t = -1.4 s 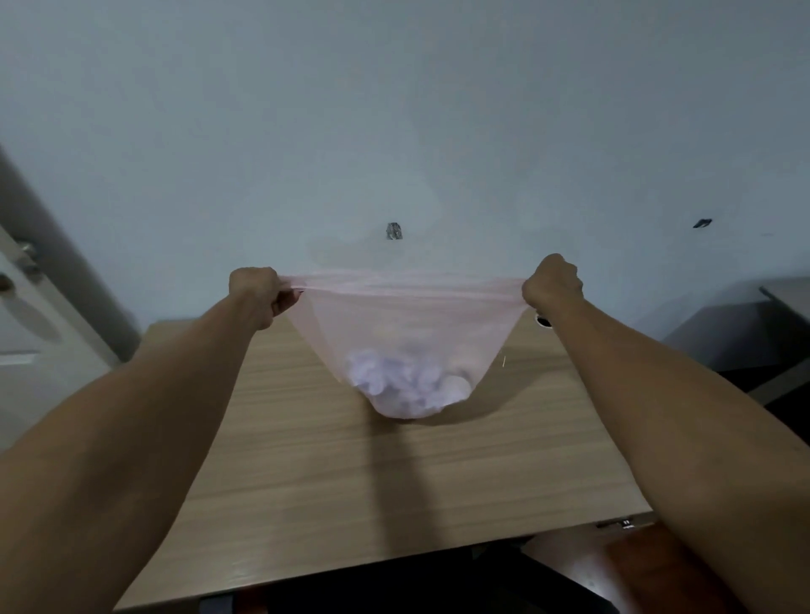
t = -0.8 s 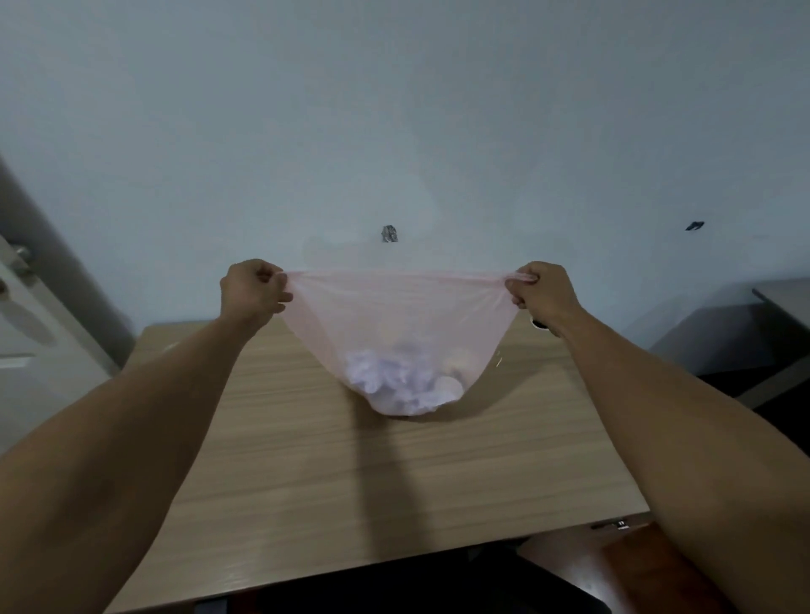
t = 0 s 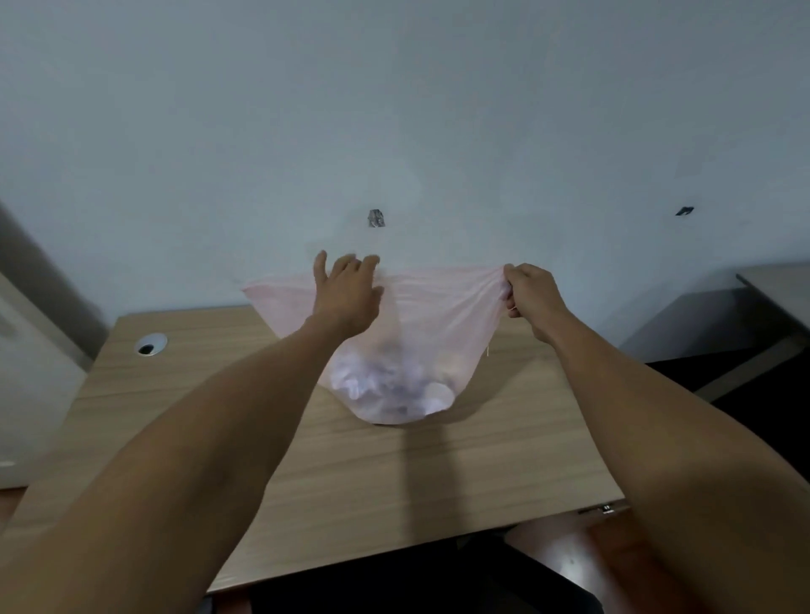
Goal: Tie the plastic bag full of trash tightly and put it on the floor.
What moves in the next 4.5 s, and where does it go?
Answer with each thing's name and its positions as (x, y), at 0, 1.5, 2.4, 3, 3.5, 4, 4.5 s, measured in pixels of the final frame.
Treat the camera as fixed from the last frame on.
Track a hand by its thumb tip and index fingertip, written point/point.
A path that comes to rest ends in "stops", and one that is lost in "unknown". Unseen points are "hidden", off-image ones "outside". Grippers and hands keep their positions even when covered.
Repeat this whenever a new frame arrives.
pink plastic trash bag: (395, 348) (407, 379) (391, 378) (399, 384) (397, 393) stops
left hand: (378, 284)/(373, 260) (365, 323)/(366, 334) (372, 316)/(362, 330) (389, 341)/(371, 360) (371, 379)/(365, 344) (379, 335)/(356, 334) (386, 312)/(372, 341)
right hand: (512, 269)/(508, 287) (418, 321)/(422, 333) (404, 325)/(409, 335) (453, 343)/(472, 342) (393, 360)/(409, 317) (391, 353)/(409, 330) (406, 340)/(404, 318)

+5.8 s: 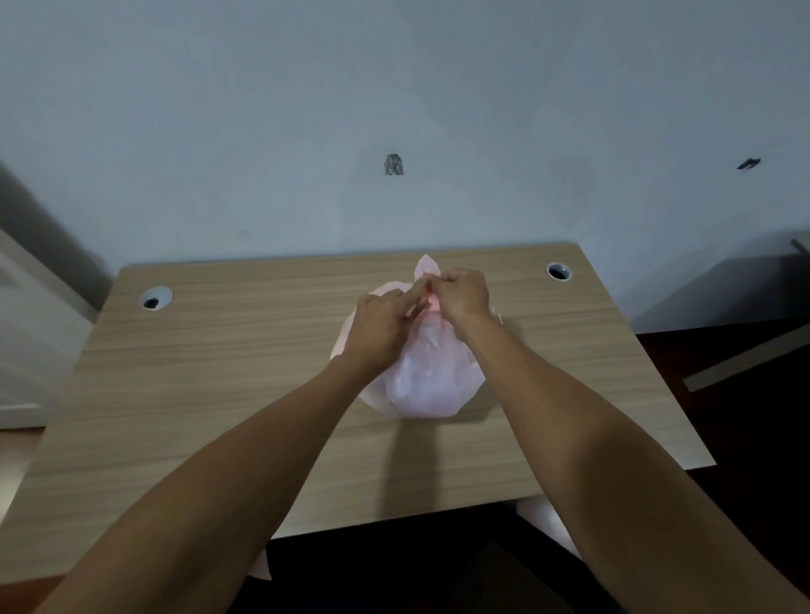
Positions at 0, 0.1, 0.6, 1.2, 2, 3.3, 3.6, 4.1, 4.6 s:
pink plastic trash bag: (416, 356) (410, 351) (397, 360) (399, 351) (404, 356) (407, 380) (405, 381) (408, 364) (395, 360)
left hand: (417, 299)/(426, 283) (414, 298)/(415, 300) (393, 295)/(411, 313) (382, 285)/(383, 307) (383, 291)/(369, 317) (407, 317)/(388, 315) (411, 318)/(389, 320) (423, 315)/(411, 319) (392, 311)/(405, 321)
right hand: (426, 280)/(431, 294) (420, 279)/(432, 278) (417, 329)/(412, 310) (426, 297)/(430, 313) (429, 289)/(426, 298) (414, 302)/(413, 309) (421, 300)/(420, 308) (439, 278)/(438, 284) (422, 320)/(420, 318)

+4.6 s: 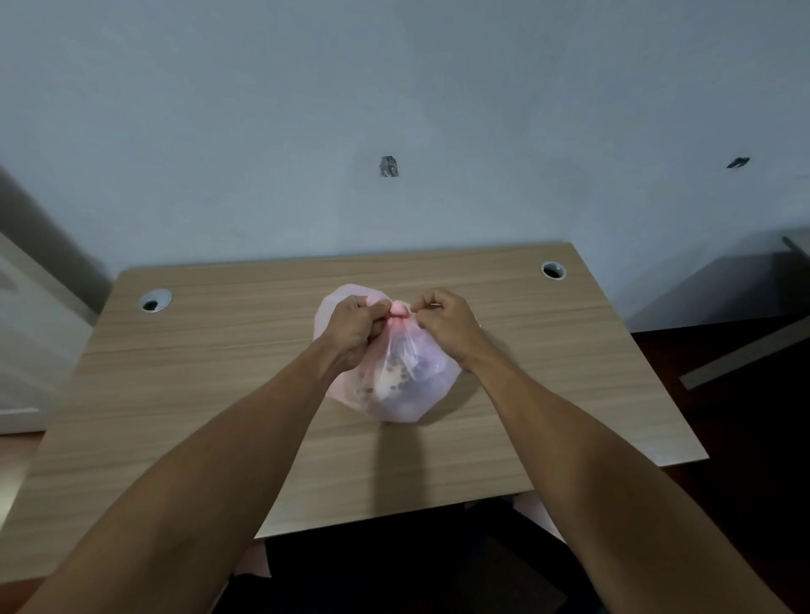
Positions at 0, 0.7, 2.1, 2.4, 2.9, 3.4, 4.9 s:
pink plastic trash bag: (391, 357) (389, 357) (384, 356) (364, 354) (199, 432) outside hidden
left hand: (388, 308)/(401, 318) (381, 310)/(384, 320) (347, 324)/(335, 322) (318, 324)/(309, 320) (86, 443)/(78, 419) outside unknown
right hand: (418, 317)/(416, 315) (394, 308)/(404, 316) (428, 325)/(428, 332) (412, 318)/(417, 321) (255, 366)/(275, 352) outside unknown

